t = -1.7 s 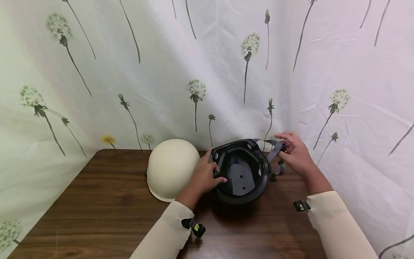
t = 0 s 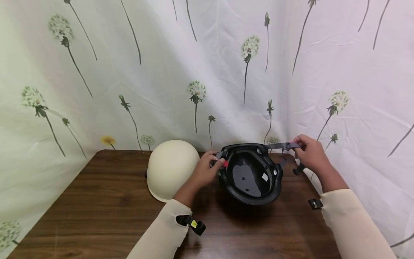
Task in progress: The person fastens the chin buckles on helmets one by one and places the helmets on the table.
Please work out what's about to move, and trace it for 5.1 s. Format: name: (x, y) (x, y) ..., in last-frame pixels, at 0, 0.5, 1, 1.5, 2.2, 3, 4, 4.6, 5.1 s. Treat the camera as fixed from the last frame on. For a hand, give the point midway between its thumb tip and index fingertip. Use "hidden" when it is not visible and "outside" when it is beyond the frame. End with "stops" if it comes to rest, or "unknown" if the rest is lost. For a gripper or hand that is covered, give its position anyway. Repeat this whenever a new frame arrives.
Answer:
right hand: (284, 145) (290, 147) (298, 149) (300, 166) (290, 161) (275, 152) (274, 157) (274, 151) (266, 146)

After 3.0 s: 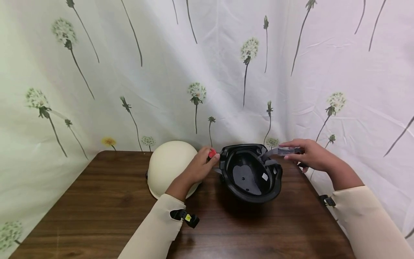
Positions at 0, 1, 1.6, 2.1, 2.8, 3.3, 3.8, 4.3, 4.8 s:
left hand: (208, 158) (208, 158) (211, 160) (211, 161) (215, 164) (215, 165) stops
right hand: (274, 152) (273, 157) (273, 151) (265, 146) (240, 153) (227, 157) (223, 161) stops

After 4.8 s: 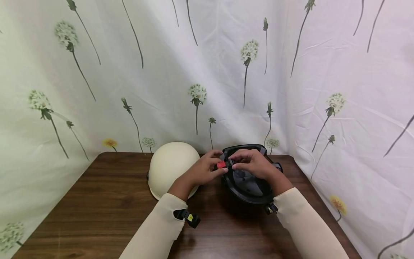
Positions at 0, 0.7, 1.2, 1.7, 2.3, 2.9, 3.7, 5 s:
right hand: (222, 163) (219, 166) (222, 164) (236, 161) (244, 163) (254, 160) (257, 157) (253, 147)

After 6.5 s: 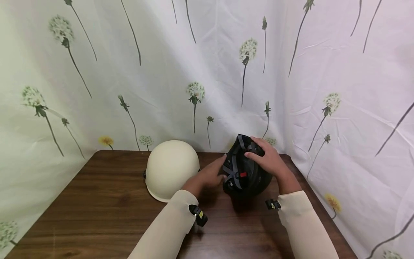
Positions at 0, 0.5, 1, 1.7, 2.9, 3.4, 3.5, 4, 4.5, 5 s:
left hand: (218, 164) (227, 141) (236, 138) (239, 139) (237, 139) (235, 139) (234, 139) (237, 138) (235, 138) (227, 140)
right hand: (240, 144) (240, 145) (240, 145) (242, 143) (247, 172) (246, 171) (246, 171) (248, 171) (246, 171) (240, 173)

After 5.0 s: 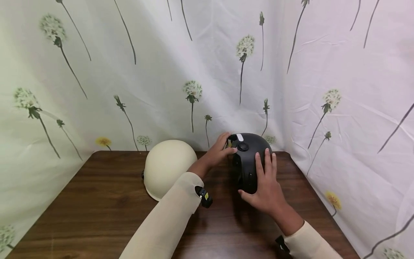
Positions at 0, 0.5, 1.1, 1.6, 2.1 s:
black helmet: (250, 163) (248, 163) (228, 174) stops
left hand: (225, 139) (219, 143) (219, 142) (221, 151) (221, 153)
right hand: (239, 172) (234, 174) (232, 171) (230, 175) (229, 176)

